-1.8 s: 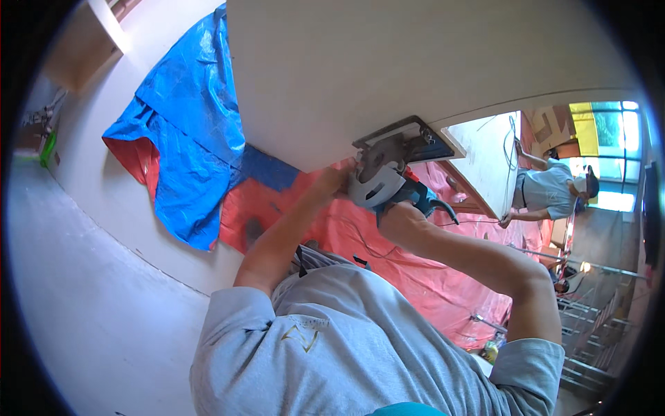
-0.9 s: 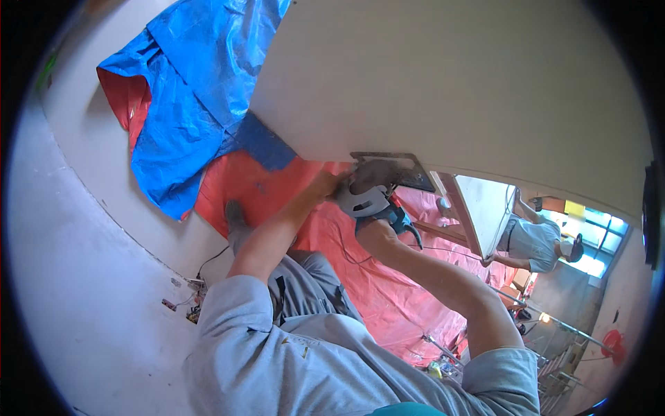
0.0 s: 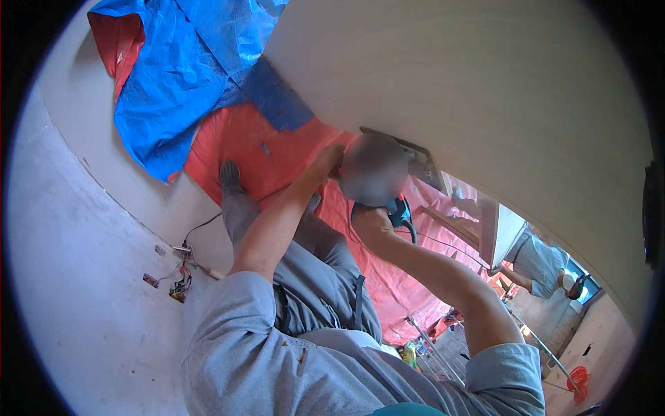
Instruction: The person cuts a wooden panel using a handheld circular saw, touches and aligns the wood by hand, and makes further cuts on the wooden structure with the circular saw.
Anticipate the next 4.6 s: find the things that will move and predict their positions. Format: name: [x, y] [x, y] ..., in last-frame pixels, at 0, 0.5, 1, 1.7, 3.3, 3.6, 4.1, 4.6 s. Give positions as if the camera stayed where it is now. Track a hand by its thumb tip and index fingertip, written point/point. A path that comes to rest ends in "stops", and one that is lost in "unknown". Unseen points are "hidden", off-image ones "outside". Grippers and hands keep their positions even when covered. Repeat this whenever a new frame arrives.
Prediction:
teal and silver circular saw: [380, 181] [364, 171] [345, 158] [337, 151] [304, 186] [322, 204] [400, 227] [399, 282]
left hand: [341, 144]/[346, 159] [334, 166]/[332, 162] [319, 147]/[321, 149] [313, 140]/[314, 142] [271, 184]/[279, 185] [252, 189]/[258, 191] [207, 195]/[205, 201] [260, 200]/[261, 200]
right hand: [366, 220]/[367, 213] [351, 208]/[352, 200] [332, 189]/[333, 184] [323, 179]/[325, 176] [296, 222]/[297, 219] [292, 245]/[288, 241] [371, 252]/[371, 248] [395, 282]/[396, 278]

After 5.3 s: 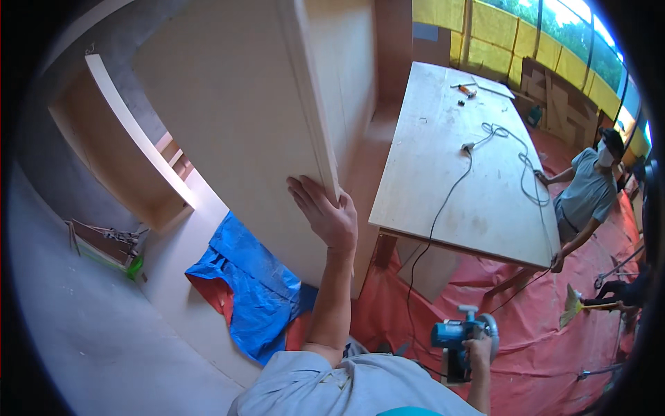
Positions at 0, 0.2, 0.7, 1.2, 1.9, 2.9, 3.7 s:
teal and silver circular saw: [465, 336] [475, 317] [466, 217] [435, 195] [431, 196] [432, 188] [430, 202]
left hand: [341, 190]/[304, 176] [331, 199]/[301, 178] [326, 209]/[295, 194] [328, 224]/[317, 223] [282, 238]/[268, 238] [348, 227]/[340, 235] [412, 208]/[410, 215]
right hand: [465, 342]/[470, 336] [478, 327]/[482, 319] [476, 233]/[477, 223] [448, 202]/[445, 195] [442, 203]/[439, 195] [440, 200]/[437, 193] [454, 204]/[442, 200]

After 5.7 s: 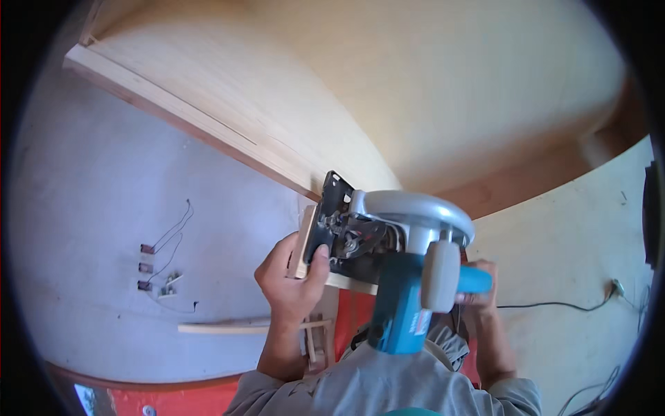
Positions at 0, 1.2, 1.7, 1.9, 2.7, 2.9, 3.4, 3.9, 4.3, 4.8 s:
teal and silver circular saw: [400, 255] [396, 244] [410, 243] [408, 239] [396, 239] [392, 237] [371, 234] [387, 230] [390, 225] [365, 231]
left hand: [321, 249]/[306, 235] [338, 277]/[308, 264] [347, 277]/[326, 258] [347, 269]/[328, 251] [326, 271]/[306, 252] [313, 272]/[294, 256] [268, 279]/[249, 262] [392, 140]/[394, 130] [402, 175]/[383, 174] [358, 161]/[350, 170]
right hand: [450, 299]/[465, 286] [463, 253]/[457, 240] [477, 262]/[474, 242] [471, 260]/[468, 241] [465, 257]/[456, 235] [460, 260]/[451, 237] [447, 264]/[439, 238] [439, 265]/[428, 241] [432, 269]/[424, 246] [432, 268]/[425, 241]

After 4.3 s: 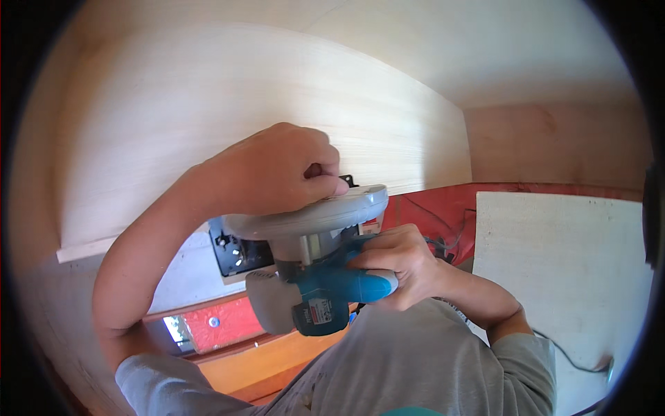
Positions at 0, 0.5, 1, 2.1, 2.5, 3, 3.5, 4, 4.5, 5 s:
teal and silver circular saw: [306, 255] [295, 248] [308, 244] [307, 239] [307, 238] [310, 237] [310, 238] [311, 238] [308, 242] [316, 240]
left hand: [335, 191]/[317, 186] [278, 182]/[278, 186] [272, 180]/[283, 178] [274, 179]/[282, 178] [274, 178]/[281, 178] [278, 176]/[287, 178] [277, 178]/[285, 179] [288, 196]/[290, 174] [275, 214]/[279, 181] [274, 213]/[273, 187]
right hand: [358, 294]/[353, 272] [367, 286]/[367, 258] [386, 274]/[390, 244] [375, 267]/[383, 246] [376, 267]/[385, 249] [377, 268]/[388, 248] [379, 268]/[387, 248] [382, 270]/[391, 249] [379, 271]/[390, 253] [384, 266]/[400, 247]

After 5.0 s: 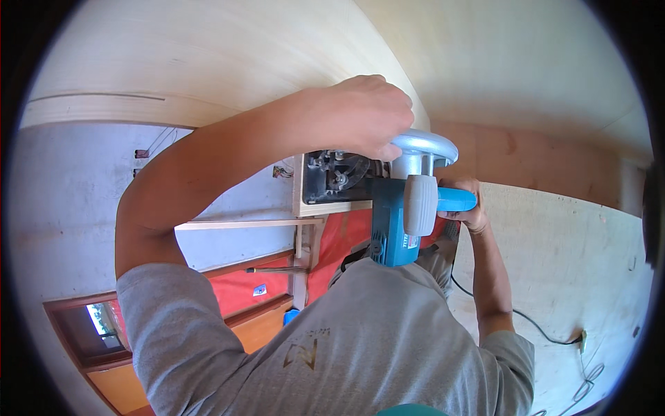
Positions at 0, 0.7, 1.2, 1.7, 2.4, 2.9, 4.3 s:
teal and silver circular saw: [393, 185] [395, 187] [398, 187] [392, 188] [384, 176] [374, 177] [378, 174]
left hand: [390, 147]/[382, 127] [415, 157]/[398, 133] [393, 143]/[393, 137] [382, 142]/[385, 135] [334, 206]/[312, 192] [316, 189]/[299, 174] [314, 198]/[292, 177]

